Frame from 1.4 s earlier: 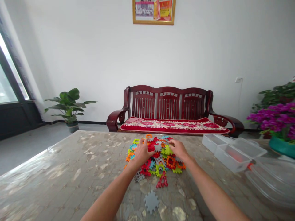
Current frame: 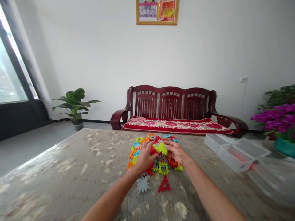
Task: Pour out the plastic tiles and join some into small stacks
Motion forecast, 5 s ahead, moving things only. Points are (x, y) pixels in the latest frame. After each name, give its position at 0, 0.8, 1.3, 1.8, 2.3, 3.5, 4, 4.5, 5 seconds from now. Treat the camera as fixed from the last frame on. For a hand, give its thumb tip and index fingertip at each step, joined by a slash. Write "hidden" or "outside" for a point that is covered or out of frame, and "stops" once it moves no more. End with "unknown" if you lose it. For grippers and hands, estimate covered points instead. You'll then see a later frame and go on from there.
pile of colorful plastic tiles: (156, 157) (158, 154) (158, 154) (158, 154) (157, 157) (157, 157) (157, 158) (158, 159) (158, 165)
solid gray square tile: (143, 184) (143, 184) (144, 184) (147, 167) (149, 159) stops
red triangular tile: (164, 185) (164, 185) (165, 187) (171, 155) hidden hidden hidden hidden hidden
left hand: (156, 153)/(157, 146) (146, 171)/(143, 168) (139, 192)/(142, 181) (147, 173)/(145, 163) (133, 152)/(130, 148) (131, 146)/(132, 144) (148, 135)/(149, 133) (155, 139)/(156, 139) (155, 142)/(156, 141)
right hand: (164, 147)/(164, 143) (170, 159)/(168, 155) (170, 191)/(166, 185) (171, 157)/(168, 152) (181, 158)/(182, 152) (181, 150)/(180, 147) (166, 136)/(168, 133) (164, 140)/(164, 140) (167, 145)/(166, 146)

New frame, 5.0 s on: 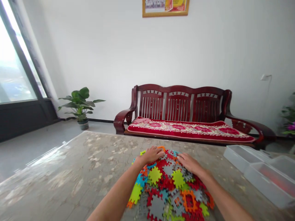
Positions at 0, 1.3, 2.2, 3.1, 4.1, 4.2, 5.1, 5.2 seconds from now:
pile of colorful plastic tiles: (168, 184) (167, 191) (170, 189) stops
red square tile: hidden hidden (187, 154) (187, 154) (191, 158) (192, 159) (201, 166) (199, 164)
solid light blue tile: hidden (177, 156) (180, 183) stops
left hand: (164, 153)/(164, 151) (160, 156)/(163, 151) (150, 164)/(153, 160) (139, 163)/(141, 158) (140, 164)/(143, 161) stops
right hand: (177, 157)/(176, 157) (175, 160)/(172, 150) (196, 173)/(191, 169) (207, 174)/(200, 172) (189, 154)/(185, 153) unknown

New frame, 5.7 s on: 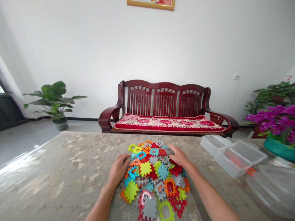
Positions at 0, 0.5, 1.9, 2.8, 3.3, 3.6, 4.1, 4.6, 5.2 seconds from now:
blue open frame tile: hidden (168, 150) (168, 150) (173, 147) (192, 152) (192, 151) stops
right hand: (171, 156)/(167, 148) (180, 150)/(178, 148) (183, 154)/(181, 151) (177, 147)/(175, 143) (196, 154)/(193, 150) (192, 157)/(189, 152) (194, 156)/(191, 153) (185, 157)/(182, 153) (165, 159)/(163, 151)

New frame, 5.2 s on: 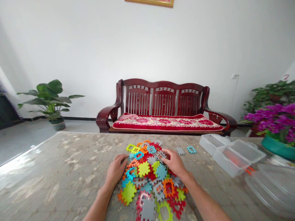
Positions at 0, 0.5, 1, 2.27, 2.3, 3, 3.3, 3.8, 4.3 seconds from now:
gray window tile: (162, 155) (180, 152) (185, 159) stops
gray lattice tile: hidden hidden (160, 154) (160, 154) (160, 154) (162, 151) (178, 151) (186, 153) (186, 158)
right hand: (164, 159)/(161, 151) (184, 152)/(183, 149) (187, 159)/(185, 155) (172, 160)/(167, 156) (172, 160)/(167, 156) (165, 154)/(161, 152) (183, 150)/(179, 148) (192, 151)/(189, 148) (191, 158)/(191, 155)

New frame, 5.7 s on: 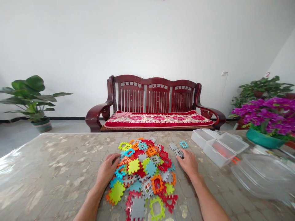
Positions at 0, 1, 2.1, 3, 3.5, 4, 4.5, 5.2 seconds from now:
orange window tile: (151, 152) (152, 151) (179, 146) (179, 150) (166, 152) stops
solid light blue tile: (151, 169) (151, 169) (151, 169) (151, 169) (151, 168) (159, 157) (183, 142) (183, 143)
left hand: (118, 159)/(121, 156) (118, 159)/(121, 156) (118, 159)/(121, 157) (119, 159)/(121, 156) (119, 159)/(121, 156) (119, 159)/(121, 156) (118, 159)/(121, 157) (115, 155)/(118, 151)
right hand: (179, 156)/(180, 151) (154, 153)/(153, 146) (177, 149)/(178, 143) (177, 152)/(178, 147) (152, 175)/(151, 158) (161, 163)/(158, 148) (183, 144)/(186, 137) (181, 144)/(181, 139)

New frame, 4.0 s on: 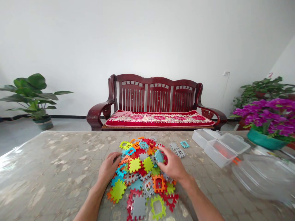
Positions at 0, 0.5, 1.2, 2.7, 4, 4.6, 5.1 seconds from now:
solid light blue tile: (159, 157) (184, 142) (184, 143) (184, 144) hidden hidden hidden
light blue window tile: (143, 145) (143, 145) (143, 145) (163, 148) (185, 143) stops
gray lattice tile: (156, 159) (156, 159) (156, 159) (156, 159) (156, 159) (156, 159) (173, 150)
left hand: (120, 157)/(122, 155) (119, 158)/(122, 155) (116, 154)/(119, 149) (122, 153)/(123, 150) stops
right hand: (162, 163)/(159, 147) (184, 144)/(186, 137) (182, 144)/(182, 139) (166, 152)/(165, 143) (186, 146)/(188, 143) (157, 166)/(155, 154) (174, 157)/(174, 146)

